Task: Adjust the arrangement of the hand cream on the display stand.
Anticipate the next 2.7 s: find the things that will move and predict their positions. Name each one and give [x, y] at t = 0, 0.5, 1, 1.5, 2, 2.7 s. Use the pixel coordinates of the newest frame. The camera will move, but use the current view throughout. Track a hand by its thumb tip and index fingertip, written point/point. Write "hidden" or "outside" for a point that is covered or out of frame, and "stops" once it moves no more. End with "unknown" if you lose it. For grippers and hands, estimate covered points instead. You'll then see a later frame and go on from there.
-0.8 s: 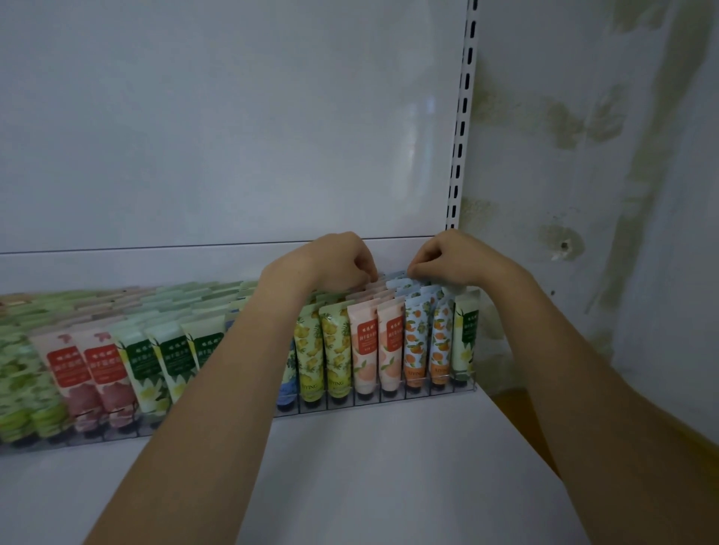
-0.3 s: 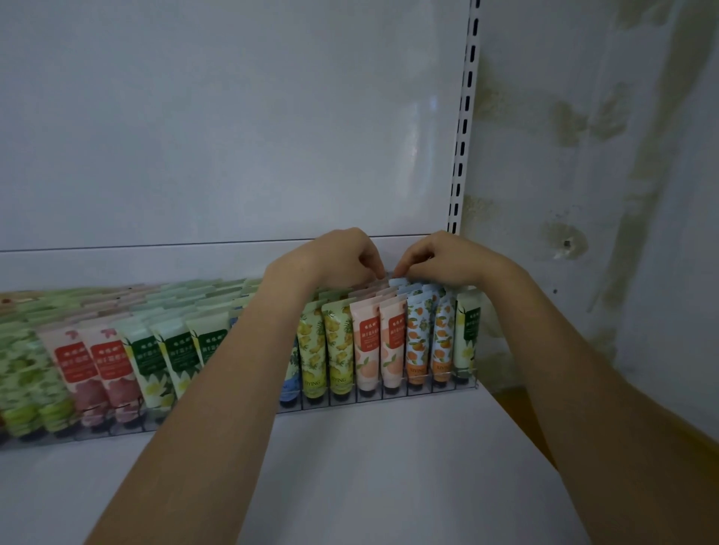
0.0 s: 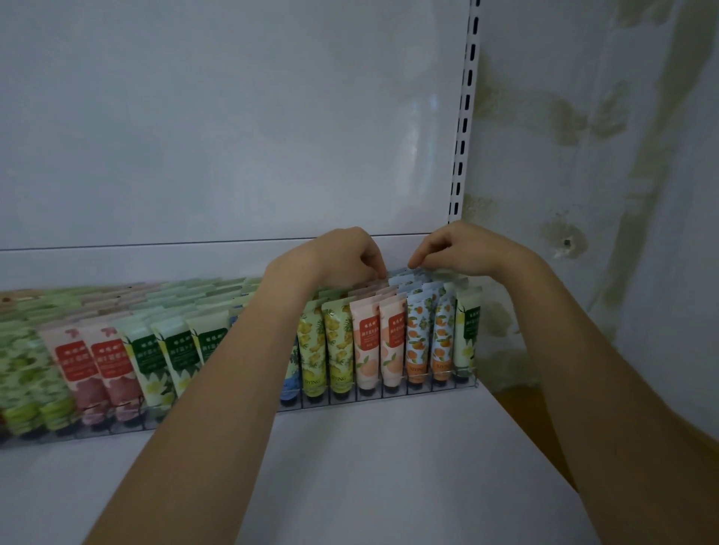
left hand: [374, 269]/[388, 277] [353, 234]/[359, 237] [419, 286]/[419, 288] [409, 287]/[418, 285] [378, 287]/[380, 287] [326, 274]/[328, 277]
right hand: [418, 261]/[405, 267] [400, 263]/[395, 262] [433, 303]/[427, 294] [433, 304]/[432, 293] [394, 280]/[392, 274] [356, 284]/[352, 281]

